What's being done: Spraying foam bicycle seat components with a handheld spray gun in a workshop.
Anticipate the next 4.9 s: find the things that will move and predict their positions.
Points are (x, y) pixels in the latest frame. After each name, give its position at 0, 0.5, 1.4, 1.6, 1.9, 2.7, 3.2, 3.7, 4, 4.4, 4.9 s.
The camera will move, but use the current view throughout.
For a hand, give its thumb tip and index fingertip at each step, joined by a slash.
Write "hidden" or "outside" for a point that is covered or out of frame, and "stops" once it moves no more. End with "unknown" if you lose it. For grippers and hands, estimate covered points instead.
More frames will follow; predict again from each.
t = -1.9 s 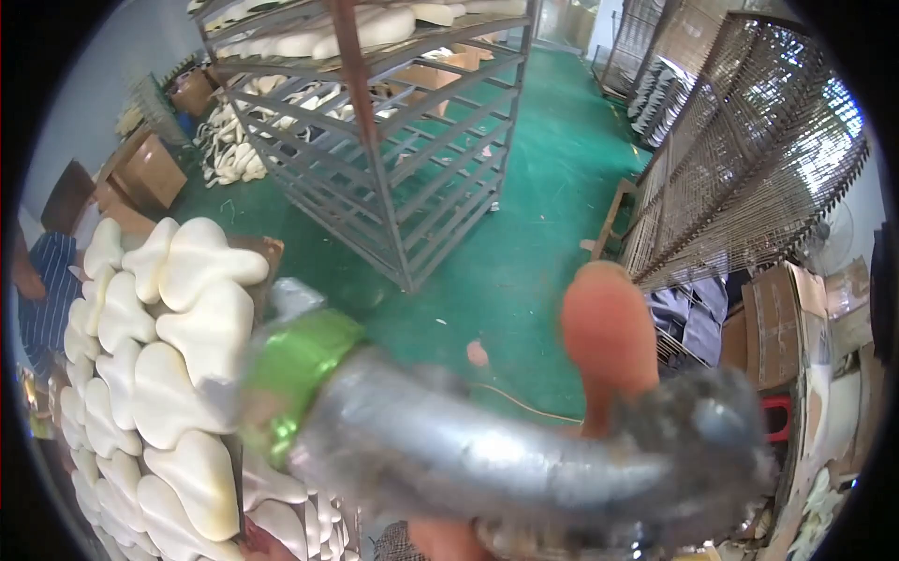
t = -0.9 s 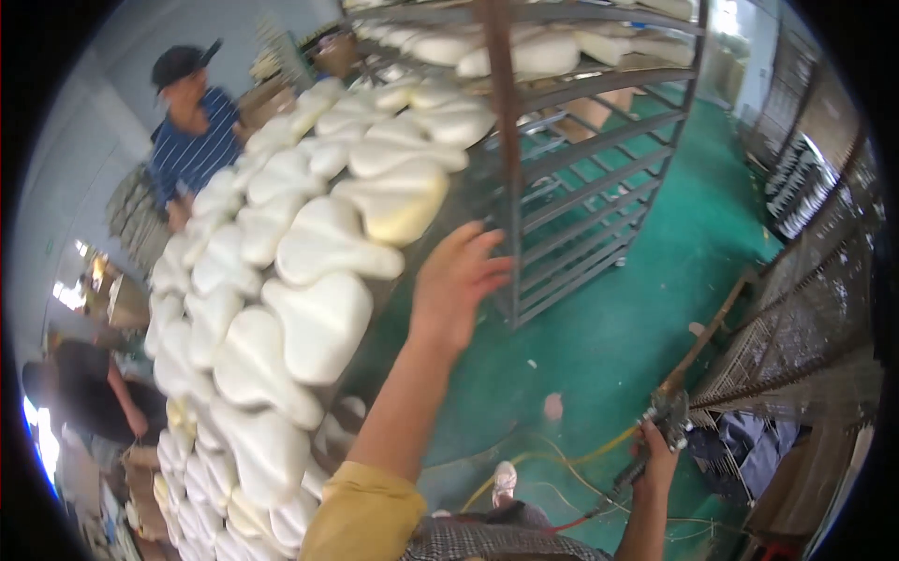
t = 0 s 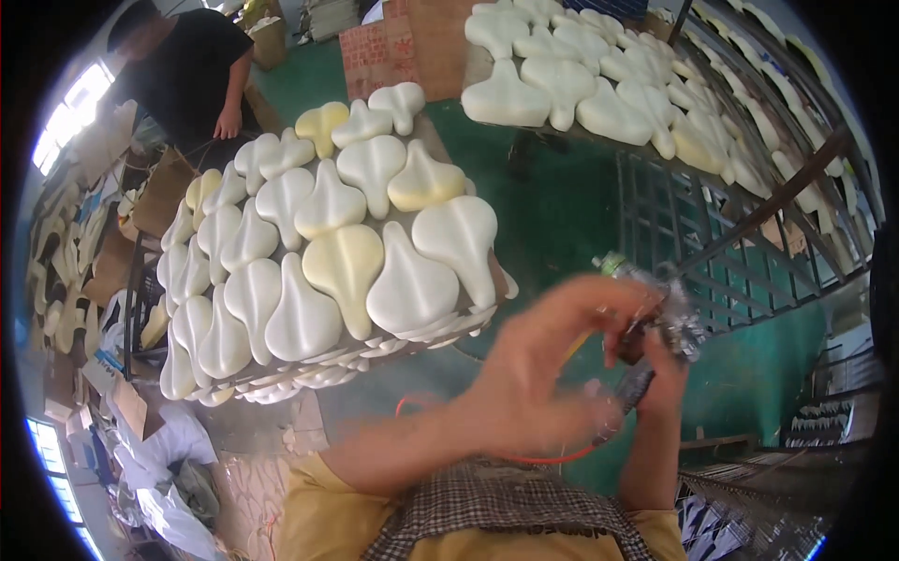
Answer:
metal spray gun: (660, 316) (708, 168) (578, 175) (587, 197) (604, 230) (614, 418) (504, 338) (430, 246) (427, 250) (480, 399) (524, 470)
yellow and orange hoses: (541, 459) (507, 440) (524, 412) (532, 431) (513, 467) (473, 556) (421, 532) (388, 495) (386, 490) (417, 524) outside
left hand: (625, 405)/(642, 305) (396, 452)/(399, 453) (431, 418)/(419, 430) (433, 421)/(423, 430) (424, 440)/(413, 448) (403, 494)/(400, 492) (384, 490)/(382, 489) (363, 472)/(366, 473) (369, 473)/(371, 471) (375, 479)/(377, 477) (366, 508)/(371, 503)
right hand: (653, 320)/(640, 300) (748, 179)/(699, 167) (568, 196)/(558, 166) (576, 224)/(564, 186) (588, 263)/(580, 225) (587, 443)/(600, 393) (479, 373)/(484, 320) (407, 270)/(411, 235) (406, 280)/(411, 233) (467, 423)/(466, 360) (494, 498)/(514, 441)

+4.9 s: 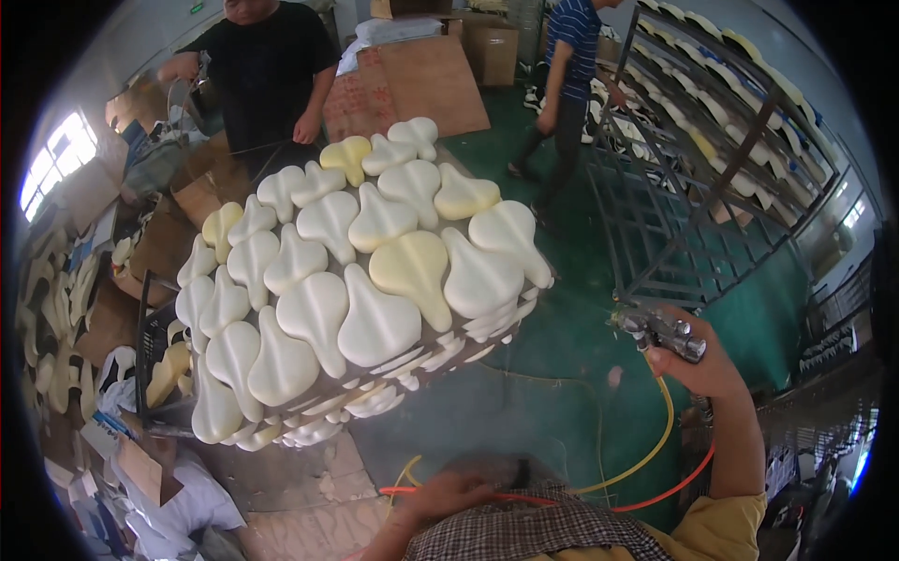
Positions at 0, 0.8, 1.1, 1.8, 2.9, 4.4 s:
metal spray gun: (660, 331) (557, 326) (440, 252) (436, 230) (569, 383) (378, 232)
yellow and orange hoses: (590, 498) (467, 541) (382, 501) (390, 510) outside (417, 530)
left hand: (491, 488)/(485, 489) (408, 527)/(415, 518) (351, 502)/(359, 496) (359, 517)/(368, 509) (396, 549)/(400, 542) (375, 550)/(379, 539)
right hand: (650, 362)/(642, 319) (541, 353)/(535, 307) (429, 280)/(433, 239) (418, 266)/(428, 229) (560, 417)/(556, 365) (362, 264)/(365, 236)

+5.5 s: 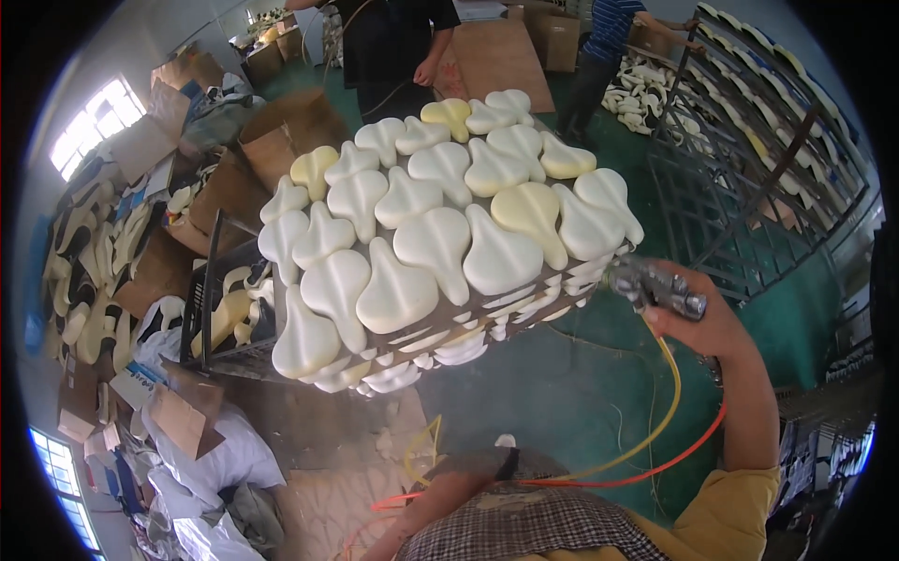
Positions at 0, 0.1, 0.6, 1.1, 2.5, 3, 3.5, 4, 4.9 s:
metal spray gun: (657, 289) (658, 278) (655, 319) (593, 305) (515, 373) (427, 345) (420, 351) (346, 350) (374, 417)
yellow and orange hoses: (590, 480) (584, 483) (553, 502) (519, 506) (504, 534) (468, 533) (452, 530) (436, 531) (453, 535)
left hand: (498, 488)/(500, 478) (493, 490)/(494, 482) (475, 494)/(479, 487) (455, 502)/(455, 498) (432, 516)/(433, 508) (422, 520)/(424, 512) (417, 519)/(425, 509) (416, 520)/(422, 511) (434, 518)/(438, 512)
right hand: (652, 320)/(637, 273) (652, 315)/(640, 267) (645, 351)/(633, 298) (585, 340)/(569, 289) (513, 400)/(495, 345) (426, 382)/(408, 320) (424, 388)/(406, 330) (353, 391)/(338, 334) (380, 449)/(359, 388)

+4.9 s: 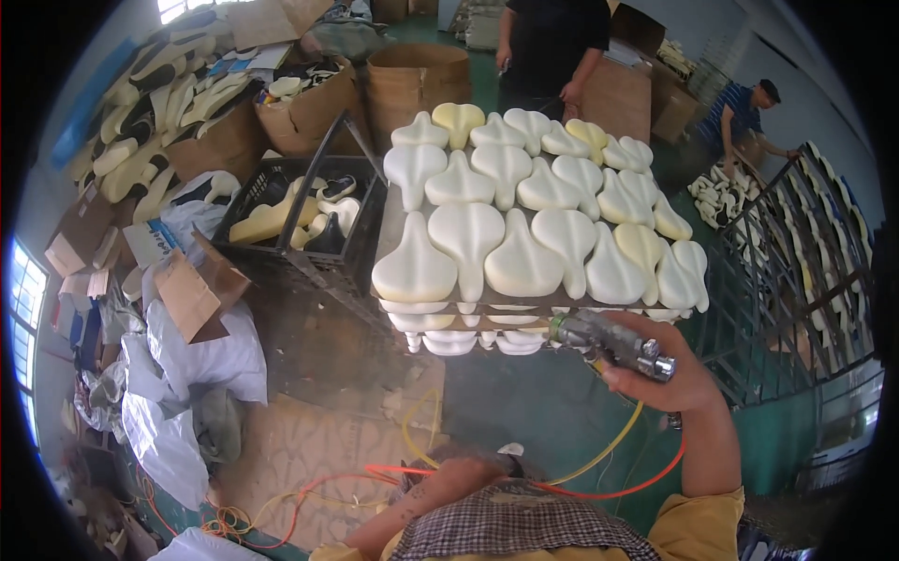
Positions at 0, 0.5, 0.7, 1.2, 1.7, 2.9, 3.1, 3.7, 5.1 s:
metal spray gun: (615, 344) (696, 361) (740, 382) (749, 401) (745, 359) (747, 389) (750, 413) (751, 420) (761, 277)
yellow and orange hoses: (569, 488) (639, 464) (629, 450) (670, 369) (707, 357) (739, 405) (736, 421) (740, 419) (735, 360)
board of foam bicycle seats: (537, 210) (537, 210) (537, 210) (556, 219) hidden (664, 208) (708, 221) (753, 235) (798, 264)
left hand: (505, 480)/(502, 476) (561, 448)/(552, 444) (551, 393)/(546, 394) (498, 305)/(506, 310) unknown
right hand: (613, 373)/(603, 317) (688, 393)/(685, 345) (735, 395)/(731, 373) (745, 406)/(741, 402) (741, 357)/(740, 349) (746, 383)/(745, 381) (748, 408)/(746, 408) (750, 415)/(746, 417) (757, 285)/(756, 269)

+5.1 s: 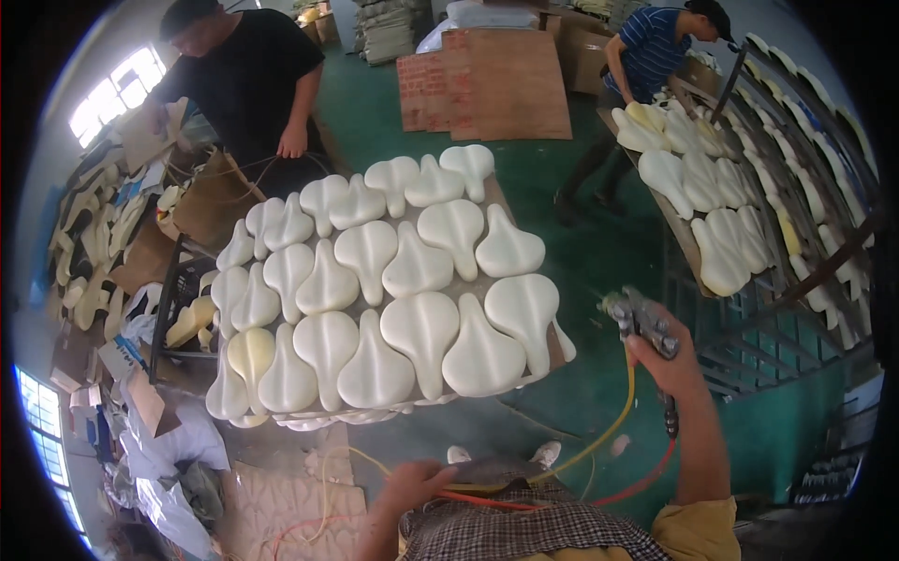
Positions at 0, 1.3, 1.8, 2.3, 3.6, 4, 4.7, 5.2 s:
metal spray gun: (642, 321) (691, 452) (691, 453) (634, 337) (608, 405) (622, 494) (582, 505) (463, 345)
yellow and orange hoses: (555, 491) (602, 544) (593, 551) (519, 531) outside outside outside outside
left hand: (451, 473)/(442, 475) (507, 521)/(494, 522) (497, 524)/(487, 525) (451, 511)/(444, 513) (427, 525)/(421, 524) (433, 555)/(430, 550) (399, 543)/(396, 543) (359, 516)/(361, 518)
right hand: (630, 344)/(632, 305) (682, 470)/(684, 428) (679, 471)/(683, 435) (619, 367)/(616, 329) (586, 433)/(591, 388) (600, 517)/(608, 475) (562, 522)/(571, 482) (441, 380)/(452, 339)

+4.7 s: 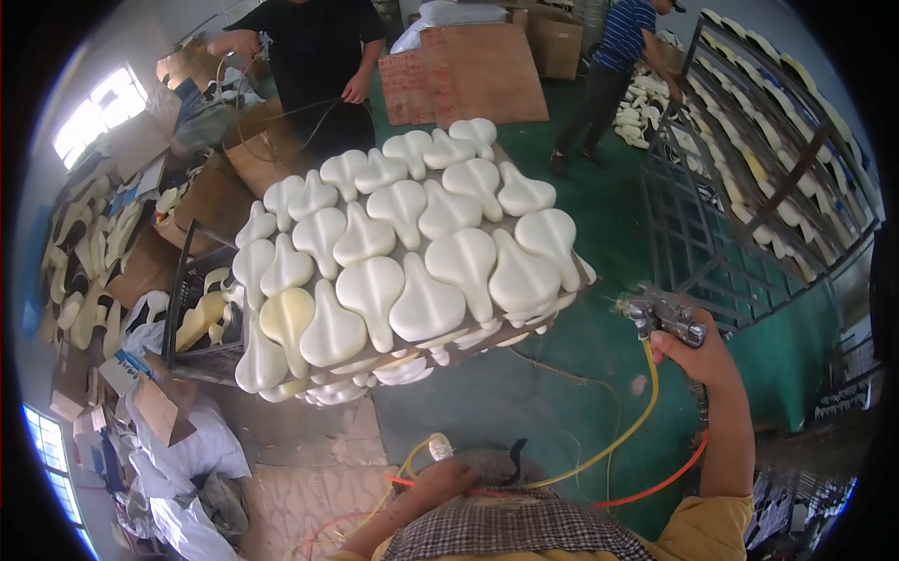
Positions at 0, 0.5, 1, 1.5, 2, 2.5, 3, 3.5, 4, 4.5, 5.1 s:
metal spray gun: (663, 316) (550, 192) (542, 236) (571, 289) (603, 325) (577, 325) (499, 239) (499, 222) (542, 345) (581, 377) (460, 382)
yellow and orange hoses: (583, 491) (501, 462) (480, 459) (511, 492) (533, 520) (523, 524) (458, 506) (455, 509) (526, 526) (538, 545) (457, 560)
left hand: (476, 472)/(469, 479) (429, 452)/(427, 460) (414, 444)/(412, 454) (427, 458)/(423, 462) (446, 488)/(439, 488) (431, 501)/(428, 505) (399, 493)/(397, 498) (399, 492)/(397, 499) (427, 505)/(422, 509) (438, 509)/(433, 512) (394, 518)/(393, 517)
right hand: (654, 335)/(646, 302) (538, 221)/(536, 197) (534, 253)/(532, 231) (555, 316)/(553, 278) (591, 354)/(588, 315) (564, 352)/(558, 316) (485, 261)/(483, 242) (479, 249)/(482, 236) (533, 372)/(522, 329) (566, 412)/(559, 361) (449, 420)/(442, 366)

